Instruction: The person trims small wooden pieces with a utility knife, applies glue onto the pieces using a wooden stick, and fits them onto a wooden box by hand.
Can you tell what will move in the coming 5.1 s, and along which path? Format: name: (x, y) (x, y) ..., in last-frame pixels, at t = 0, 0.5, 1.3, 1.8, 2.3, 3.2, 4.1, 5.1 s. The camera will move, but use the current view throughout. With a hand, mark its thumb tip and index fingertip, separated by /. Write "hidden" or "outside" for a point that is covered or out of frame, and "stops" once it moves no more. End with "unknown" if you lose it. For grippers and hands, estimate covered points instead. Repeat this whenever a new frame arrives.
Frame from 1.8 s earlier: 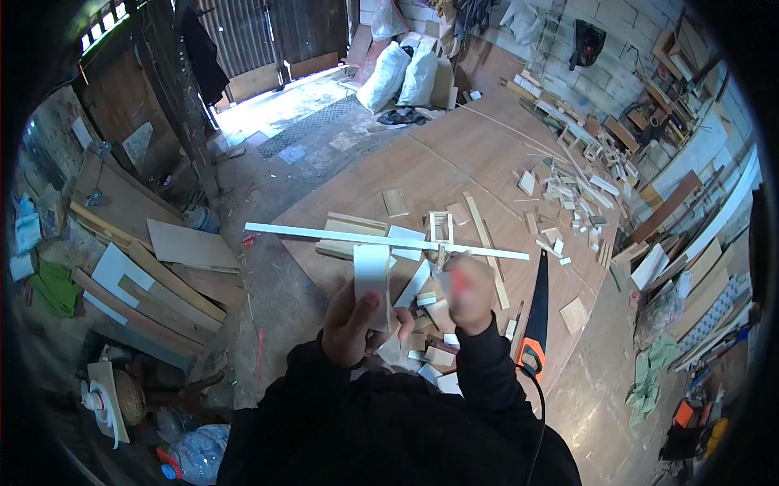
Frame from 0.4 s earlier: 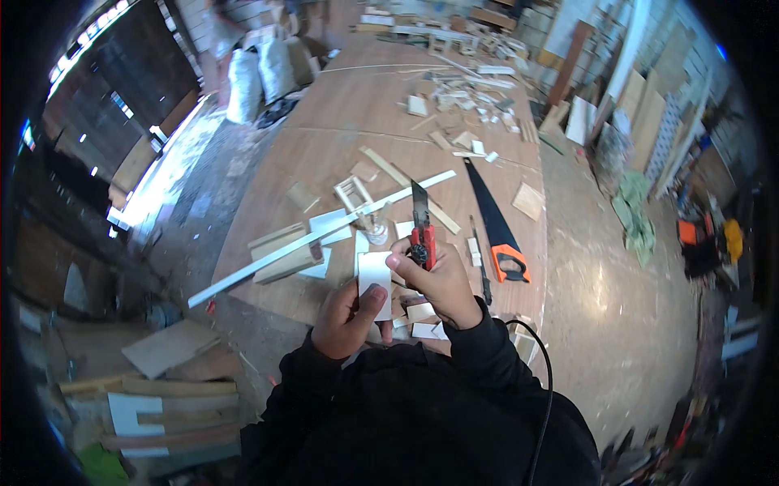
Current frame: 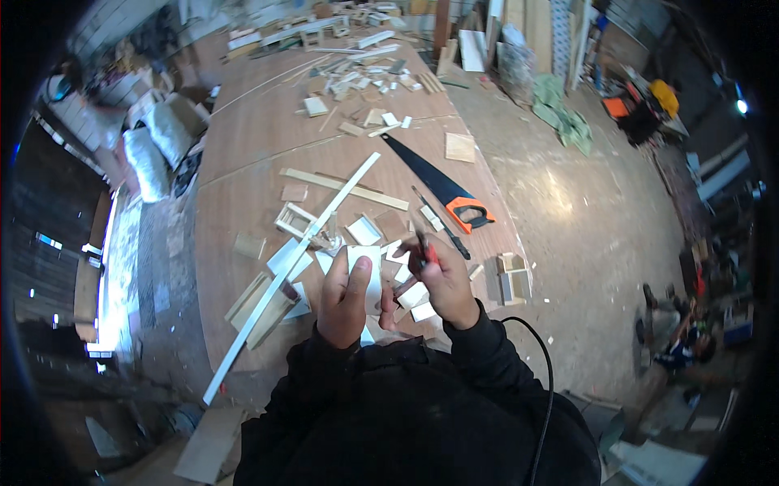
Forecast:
red utility knife: (425, 249) (454, 309) (469, 305) (476, 304) (486, 310) (583, 310) (515, 317) (432, 335)
small wooden piece with one white face: (364, 277) (419, 297) (438, 293) (442, 294) (446, 295) (460, 314) (487, 314) (379, 321)
left hand: (362, 256)/(375, 259) (419, 265)/(437, 289) (442, 267)/(463, 286) (434, 257)/(460, 279) (448, 260)/(467, 285) (468, 286)/(476, 306) (491, 288)/(499, 314) (359, 323)/(370, 305)
right hand: (424, 264)/(406, 258) (443, 318)/(461, 302) (455, 311)/(479, 301) (460, 310)/(484, 302) (470, 314)/(494, 307) (592, 314)/(563, 304) (514, 301)/(529, 301) (412, 325)/(417, 314)

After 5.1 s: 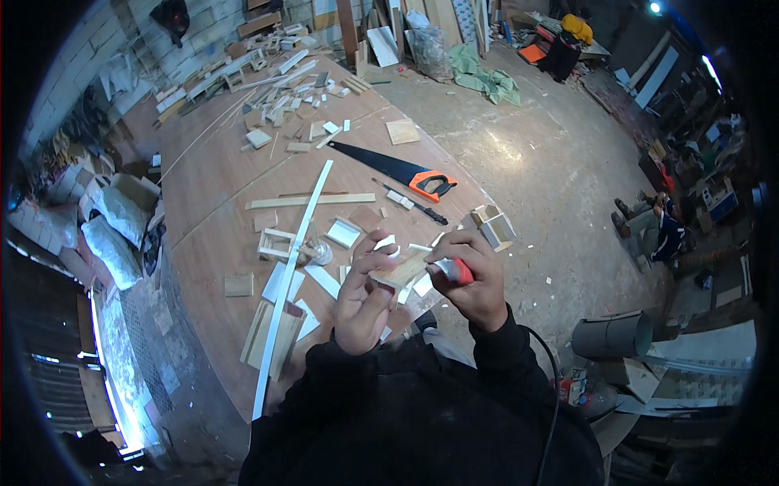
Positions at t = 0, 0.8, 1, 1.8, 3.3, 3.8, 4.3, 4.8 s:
red utility knife: (452, 270) (467, 344) (505, 346) (534, 335) (521, 343) (552, 336) (537, 367) (543, 269)
small wooden piece with one white face: (400, 272) (428, 330) (470, 337) (507, 340) (489, 349) (504, 358) (518, 362) (543, 391)
left hand: (385, 279)/(389, 257) (406, 358)/(440, 347) (454, 364)/(479, 354) (500, 363)/(508, 358) (490, 375)/(492, 358) (499, 381)/(505, 371) (495, 382)/(521, 398) (522, 400)/(535, 418)
right hand: (430, 268)/(431, 255) (470, 363)/(474, 331) (504, 364)/(514, 335) (532, 350)/(544, 323) (520, 360)/(534, 332) (558, 344)/(554, 321) (535, 385)/(543, 353) (540, 269)/(538, 275)

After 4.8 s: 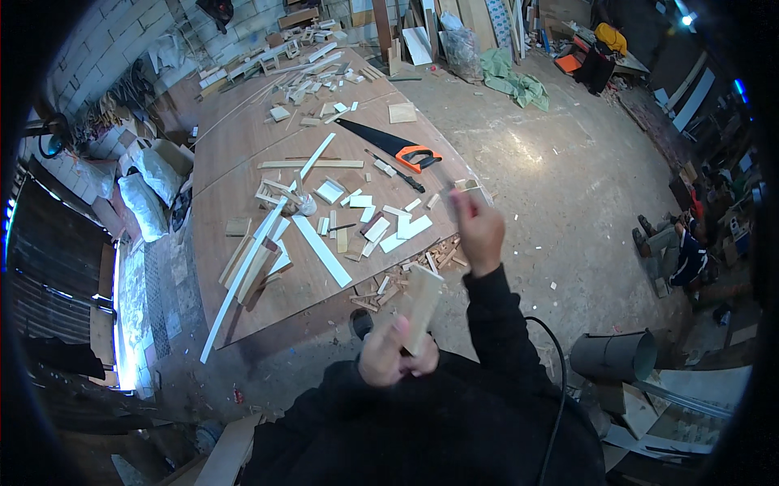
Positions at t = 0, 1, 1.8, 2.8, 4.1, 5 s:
red utility knife: (461, 200) (360, 305) (359, 280) (324, 193) (339, 251) (338, 252)
small wooden piece with one white face: (417, 309) (334, 298) (327, 286) (291, 235) (299, 242) (356, 231)
left hand: (383, 305)/(409, 346) (321, 297)/(352, 296) (316, 292)/(344, 282) (287, 235)/(292, 242) (295, 246)/(301, 245) (349, 228)/(350, 228)
right hand: (451, 194)/(463, 211) (364, 298)/(358, 283) (354, 293)/(377, 271) (313, 212)/(318, 211) (346, 258)/(350, 250) (374, 207)/(366, 214)

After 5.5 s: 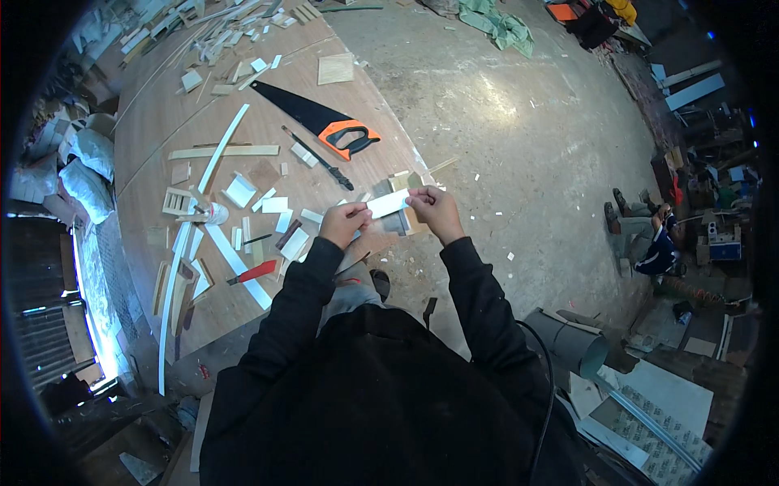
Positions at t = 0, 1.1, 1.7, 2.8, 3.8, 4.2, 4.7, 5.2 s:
small wooden piece with one white face: (388, 204) (407, 197) (409, 199) (408, 197) (377, 236) (321, 289) (236, 387) (232, 386)
left hand: (368, 212)/(369, 210) (392, 204)/(386, 201) (395, 206)/(389, 201) (391, 205)/(388, 200) (380, 251)/(362, 230) (304, 290)/(321, 267) (228, 383)/(242, 370) (234, 393)/(228, 363)
right hand: (408, 200)/(409, 195) (423, 191)/(425, 187) (425, 194)/(427, 190) (424, 191)/(427, 186) (374, 225)/(376, 220) (347, 319)/(316, 284) (251, 408)/(222, 382) (246, 389)/(223, 383)

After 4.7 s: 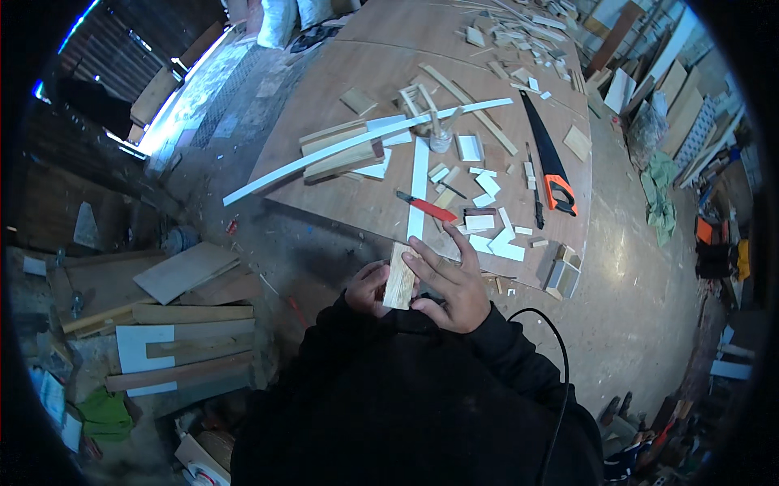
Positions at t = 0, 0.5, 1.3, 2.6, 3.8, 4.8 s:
red utility knife: (428, 208) (428, 208) (426, 209) (459, 198) (443, 191) (520, 94)
small wooden piece with one white face: (400, 276) (389, 271) (406, 237) (417, 176) (399, 170) (326, 199)
left hand: (381, 265)/(408, 267) (376, 278)/(396, 249) (394, 237)/(398, 231) (420, 209)/(413, 190) (401, 193)/(402, 188) (326, 217)/(337, 217)
right hand: (411, 306)/(409, 259) (412, 286)/(402, 262) (435, 221)/(437, 203) (488, 206)/(474, 182) (470, 204)/(460, 176) (528, 112)/(524, 89)

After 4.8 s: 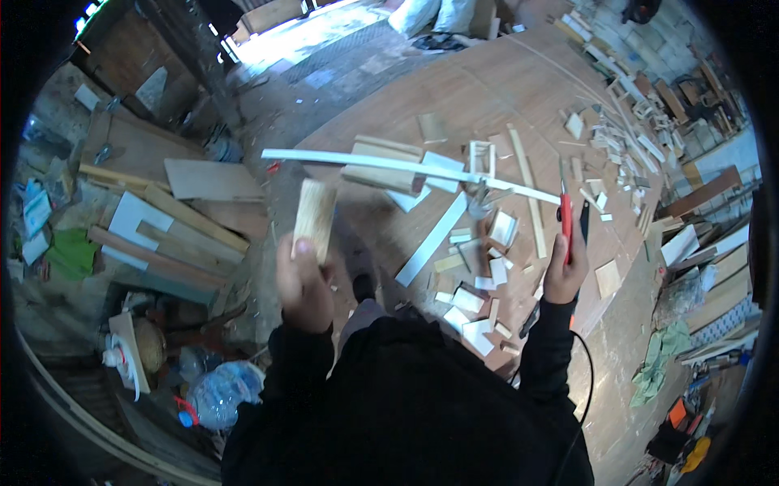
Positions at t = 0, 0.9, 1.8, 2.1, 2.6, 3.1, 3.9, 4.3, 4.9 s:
red utility knife: (566, 213) (434, 274) (547, 181) (466, 260) (444, 271) (473, 242) (458, 284) (461, 289) (456, 285)
small wooden piece with one white face: (314, 220) (391, 223) (395, 221) (385, 212) (392, 215) (422, 234) (410, 237) stops
left hand: (302, 237)/(318, 238) (373, 253)/(385, 235) (378, 250)/(379, 234) (368, 243)/(370, 214) (383, 250)/(380, 216) (412, 264)/(420, 259) (387, 246)/(393, 230) (389, 249)/(393, 224) (388, 253)/(394, 236)
right hand: (562, 235)/(572, 210) (446, 299)/(444, 269) (546, 207)/(556, 178) (465, 279)/(471, 245) (449, 295)/(454, 261) (443, 263)/(451, 243) (469, 311)/(473, 272) (468, 314)/(475, 277) (462, 311)/(471, 277)

